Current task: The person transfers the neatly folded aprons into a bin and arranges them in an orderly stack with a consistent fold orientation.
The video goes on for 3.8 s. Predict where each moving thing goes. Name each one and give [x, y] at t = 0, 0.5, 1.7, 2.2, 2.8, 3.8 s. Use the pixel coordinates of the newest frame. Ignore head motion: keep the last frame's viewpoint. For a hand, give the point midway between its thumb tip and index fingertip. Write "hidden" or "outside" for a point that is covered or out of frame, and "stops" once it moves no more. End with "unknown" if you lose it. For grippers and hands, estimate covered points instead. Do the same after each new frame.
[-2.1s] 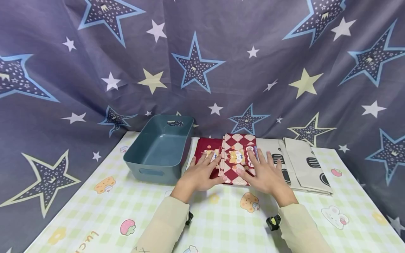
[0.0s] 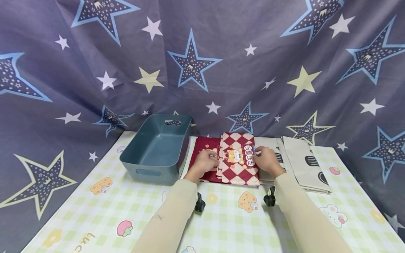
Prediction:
red and cream checkered apron: [239, 157] [238, 157] [237, 149] [236, 143] [231, 139] [212, 134]
left hand: [213, 158] [216, 158] [216, 151] [214, 146] [208, 140] [189, 134]
right hand: [249, 153] [246, 155] [246, 146] [245, 140] [241, 136] [224, 131]

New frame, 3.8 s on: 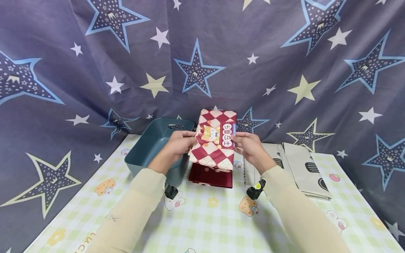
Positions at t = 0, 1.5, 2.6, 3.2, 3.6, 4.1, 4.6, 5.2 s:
red and cream checkered apron: [215, 138] [179, 134] [164, 138] [165, 154] stops
left hand: [193, 138] [157, 136] [146, 138] [146, 138] [148, 138] [153, 138] [162, 138] [180, 138]
right hand: [226, 135] [192, 132] [185, 130] [185, 131] [187, 130] [192, 132] [202, 133] [213, 135]

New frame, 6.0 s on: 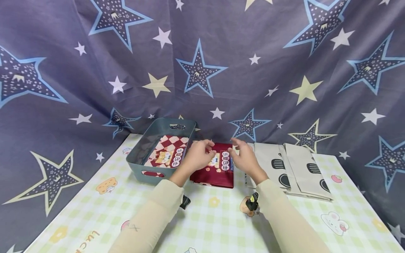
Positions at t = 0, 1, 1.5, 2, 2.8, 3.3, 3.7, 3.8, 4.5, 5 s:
dark red apron with cartoon print: [215, 164] [215, 164] [215, 162] [215, 162] [220, 163] [224, 163] [227, 164] [227, 164] [228, 160] [229, 153]
left hand: [210, 148] [206, 165] [204, 166] [205, 168] [202, 159] [204, 164] [208, 163] [210, 162] [212, 156] [212, 149]
right hand: [225, 143] [223, 158] [224, 162] [226, 163] [233, 163] [236, 163] [236, 162] [236, 162] [238, 159] [239, 153]

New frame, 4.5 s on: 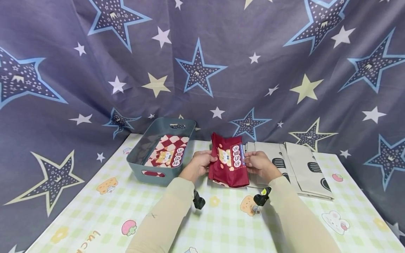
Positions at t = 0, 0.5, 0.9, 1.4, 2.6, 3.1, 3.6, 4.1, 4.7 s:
dark red apron with cartoon print: [228, 160] [228, 153] [228, 148] [226, 142] [207, 135] [195, 135] [182, 135] [170, 136] [164, 137]
left hand: [212, 155] [212, 148] [211, 144] [208, 139] [185, 132] [174, 131] [163, 131] [153, 131] [147, 133]
right hand: [238, 158] [240, 152] [240, 148] [239, 142] [222, 136] [211, 135] [198, 135] [186, 131] [183, 132]

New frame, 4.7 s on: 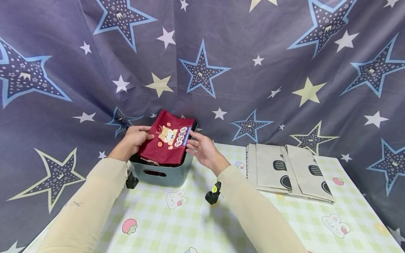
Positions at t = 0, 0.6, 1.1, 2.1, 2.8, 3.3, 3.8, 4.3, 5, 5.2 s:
dark red apron with cartoon print: [167, 137] [170, 151] stops
left hand: [150, 132] [149, 132] [153, 134] [173, 135] [188, 136] [202, 136] [209, 143] [219, 153] [235, 162] [240, 164]
right hand: [185, 132] [185, 132] [189, 132] [218, 134] [241, 138] [254, 140] [269, 145] [278, 148] [279, 162] [279, 165]

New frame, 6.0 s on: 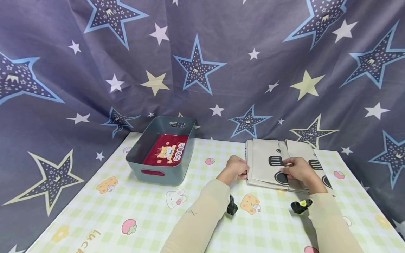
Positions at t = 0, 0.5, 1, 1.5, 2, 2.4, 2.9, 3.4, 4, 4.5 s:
beige apron with black utensil print: [266, 162] [265, 162] [265, 162] [263, 160] [264, 154] [265, 150] [263, 145] [256, 144] [245, 142] [234, 140]
left hand: [242, 167] [245, 165] [245, 164] [244, 161] [244, 156] [245, 152] [242, 150] [234, 148] [223, 145] [213, 143]
right hand: [276, 166] [272, 163] [274, 166] [272, 164] [273, 157] [275, 152] [272, 149] [265, 147] [254, 145] [245, 142]

